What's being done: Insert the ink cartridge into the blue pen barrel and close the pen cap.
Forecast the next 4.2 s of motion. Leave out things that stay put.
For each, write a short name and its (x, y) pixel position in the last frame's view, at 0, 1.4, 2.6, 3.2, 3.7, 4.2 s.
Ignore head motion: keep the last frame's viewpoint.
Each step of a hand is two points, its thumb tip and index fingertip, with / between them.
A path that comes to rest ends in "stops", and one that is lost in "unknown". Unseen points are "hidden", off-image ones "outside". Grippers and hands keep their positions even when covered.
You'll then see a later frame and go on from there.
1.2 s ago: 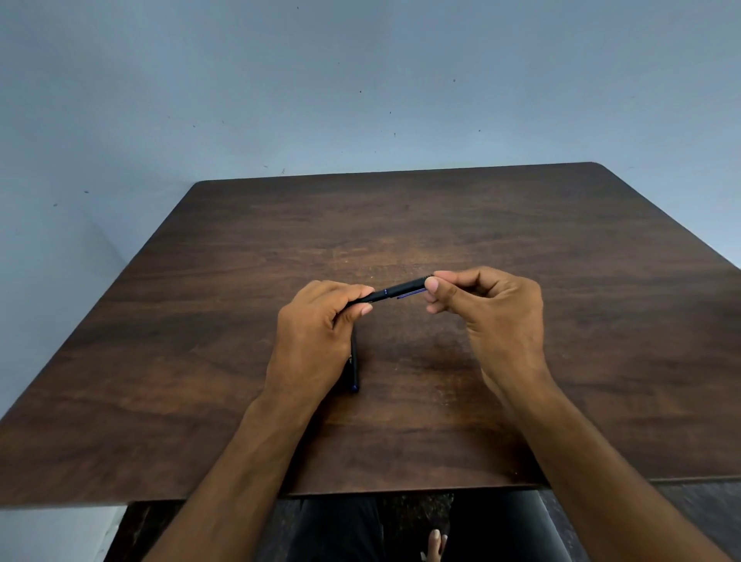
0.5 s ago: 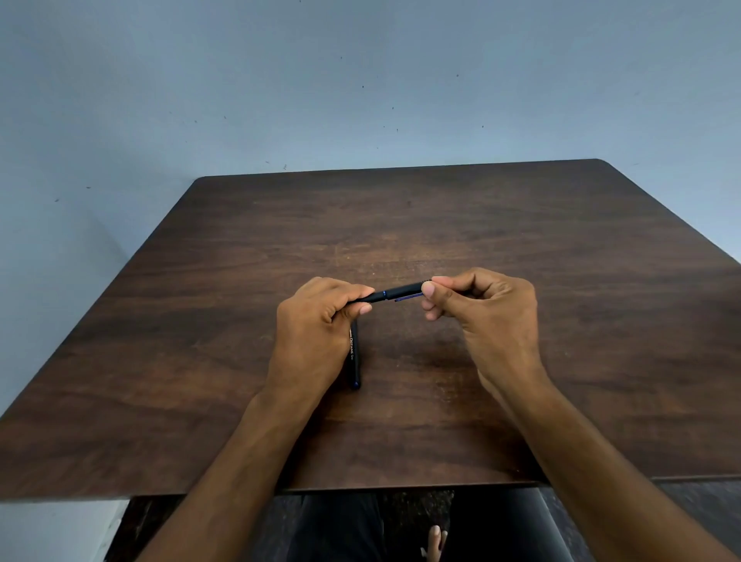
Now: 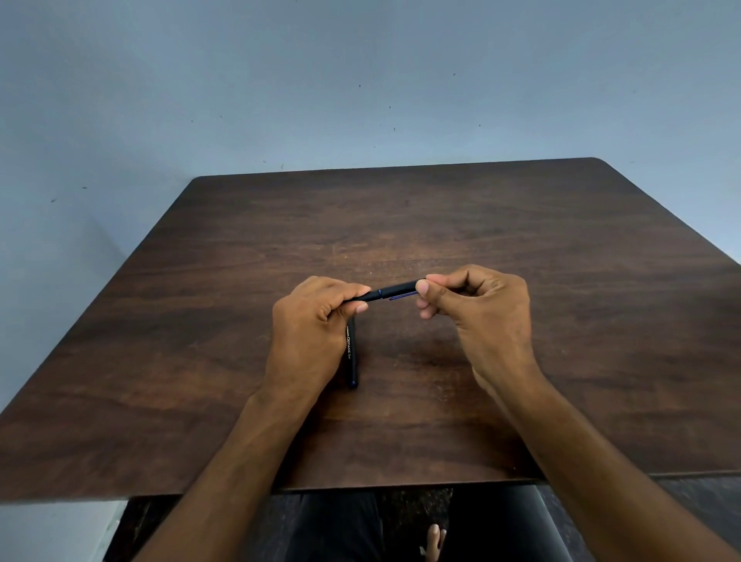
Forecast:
black pen with blue-clipped cap: (364, 298) (384, 301) (370, 335) stops
left hand: (360, 301)/(362, 285) (361, 285)/(360, 306) (308, 272)/(321, 289) (323, 288)/(321, 284) (340, 300)/(339, 290) (337, 291)/(336, 286)
right hand: (423, 282)/(428, 287) (399, 256)/(404, 252) (352, 295)/(366, 288) (357, 316)/(369, 314) (359, 311)/(371, 316) (353, 298)/(365, 313)

